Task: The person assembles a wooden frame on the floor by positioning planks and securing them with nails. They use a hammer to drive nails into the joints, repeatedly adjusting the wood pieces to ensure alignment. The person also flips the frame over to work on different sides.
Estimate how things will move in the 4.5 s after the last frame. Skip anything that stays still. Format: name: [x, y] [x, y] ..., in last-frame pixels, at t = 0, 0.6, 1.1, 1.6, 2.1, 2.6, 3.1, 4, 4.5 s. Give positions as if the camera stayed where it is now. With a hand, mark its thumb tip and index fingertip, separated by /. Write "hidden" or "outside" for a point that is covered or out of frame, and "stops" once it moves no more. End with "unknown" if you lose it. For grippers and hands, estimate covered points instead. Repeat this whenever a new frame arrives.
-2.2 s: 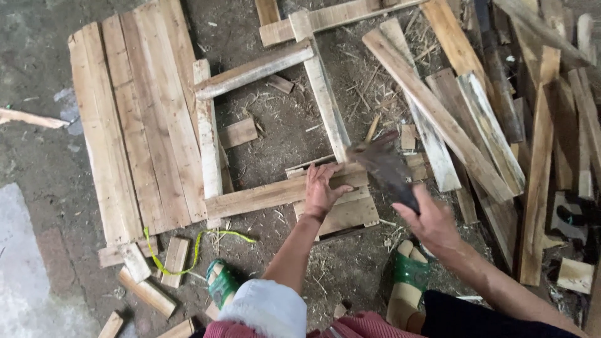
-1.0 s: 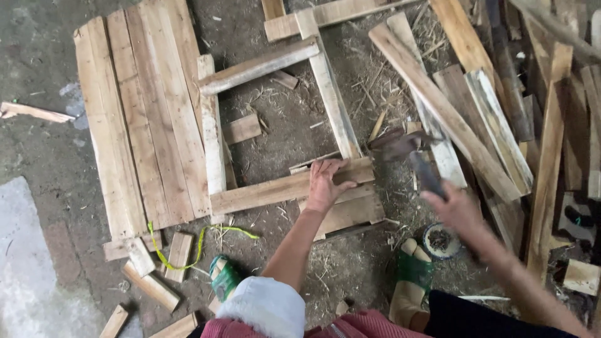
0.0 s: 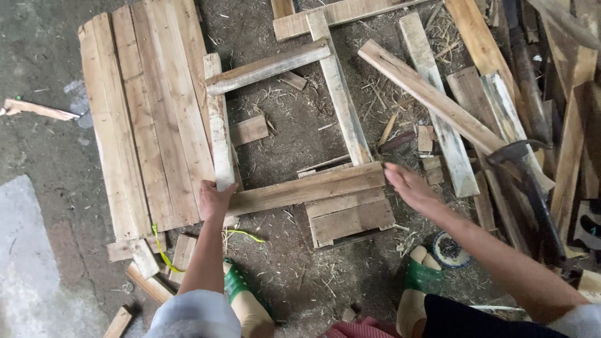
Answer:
wooden frame: [286, 128] [290, 131] [374, 112] [395, 121] stops
small bowl of nails: [452, 249] [452, 249] [452, 249] [452, 249] [452, 249] [446, 234] [441, 228] [459, 233] [459, 233]
left hand: [238, 186]/[215, 187] [234, 185]/[217, 185] [314, 173]/[290, 166] [316, 176]/[315, 174] [318, 194]/[307, 173] [316, 192]/[305, 175] [306, 194]/[297, 190] [301, 188]/[301, 188] [362, 216]/[358, 209]
right hand: [386, 168]/[385, 165] [364, 159]/[371, 149] [477, 149]/[477, 140] [493, 151]/[496, 145] [472, 240]/[476, 231] [450, 230]/[451, 222] [432, 232]/[438, 227] [418, 218]/[418, 212] [362, 211]/[362, 208]

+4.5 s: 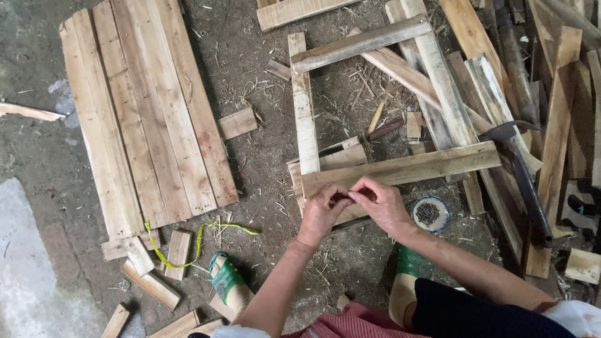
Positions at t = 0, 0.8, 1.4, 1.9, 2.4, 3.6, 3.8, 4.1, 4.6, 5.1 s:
left hand: [353, 203]/[349, 196] [291, 193]/[292, 195] [302, 194]/[306, 196] [299, 180]/[296, 183] [312, 184]/[310, 185] [304, 178]/[302, 179] [310, 151]/[308, 152] [312, 134]/[306, 138] [308, 132]/[306, 136] [301, 135]/[298, 137]
right hand: [352, 198]/[353, 195] [360, 193]/[352, 167] [362, 192]/[354, 166] [382, 189]/[380, 166] [338, 218]/[331, 179] [334, 209]/[330, 175] [329, 209]/[330, 174] [327, 209]/[332, 174] [328, 208]/[331, 176] [382, 193]/[383, 164]

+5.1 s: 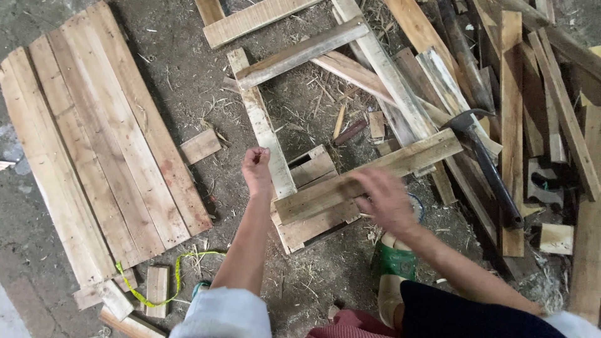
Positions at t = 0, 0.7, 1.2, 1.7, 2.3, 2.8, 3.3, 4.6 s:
claw hammer: [485, 161] [485, 161] [481, 157] [402, 185] [329, 214] [326, 217] [327, 213] [331, 211]
left hand: [268, 150]/[266, 152] [294, 206]/[290, 206] [293, 202]/[289, 205] [294, 204]/[288, 207] [296, 208]/[290, 208] [296, 205]/[290, 207] [298, 206]/[290, 208] [303, 218]/[289, 198]
right hand: [355, 199]/[350, 171] [473, 169]/[486, 170] [477, 175]/[488, 166] [392, 201]/[396, 196] [338, 234]/[340, 218] [338, 236]/[339, 220] [338, 233]/[342, 214] [343, 229]/[347, 214]

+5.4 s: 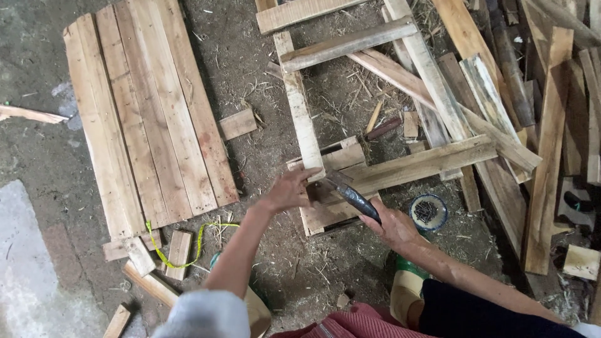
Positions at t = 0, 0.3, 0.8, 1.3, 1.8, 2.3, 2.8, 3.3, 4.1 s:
left hand: [313, 212]/[319, 173] [328, 192]/[322, 189] [324, 191]/[320, 191] [323, 192]/[319, 191] [324, 197]/[312, 182] [320, 202]/[305, 189] [320, 203]/[300, 188] [322, 201]/[304, 184] [323, 199]/[310, 186]

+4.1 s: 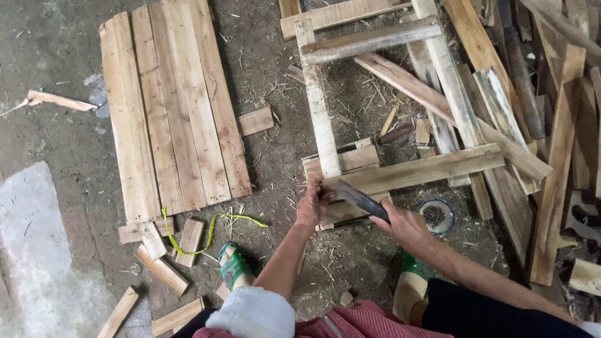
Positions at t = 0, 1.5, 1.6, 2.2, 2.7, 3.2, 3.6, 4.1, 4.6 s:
claw hammer: [362, 201] [374, 210] [363, 204] [369, 193] [366, 196] [365, 196] [373, 200] [377, 195] [374, 188]
right hand: [374, 219]/[383, 206] [387, 233]/[391, 215] [375, 220]/[383, 206] [375, 210]/[384, 199] [374, 215]/[384, 207] [374, 215]/[382, 202] [382, 224]/[387, 206] [387, 218]/[392, 201] [383, 218]/[391, 204]

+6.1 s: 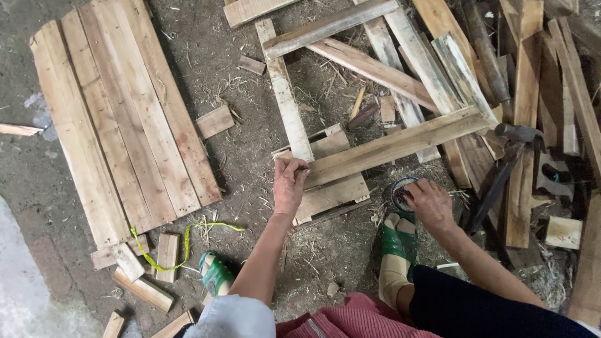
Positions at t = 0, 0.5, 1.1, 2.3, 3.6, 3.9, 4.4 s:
claw hammer: [501, 174] [501, 174] [501, 174] [501, 174] [506, 175] [510, 174] [387, 184]
left hand: [310, 172]/[308, 168] [288, 177]/[290, 171] [297, 184]/[297, 182] [309, 186]/[306, 183] stops
right hand: [405, 196]/[408, 188] [410, 194]/[412, 190] [353, 183]/[354, 177] [311, 183]/[315, 179] [490, 181]/[506, 187] [505, 168]/[502, 175] [383, 208]/[391, 196]

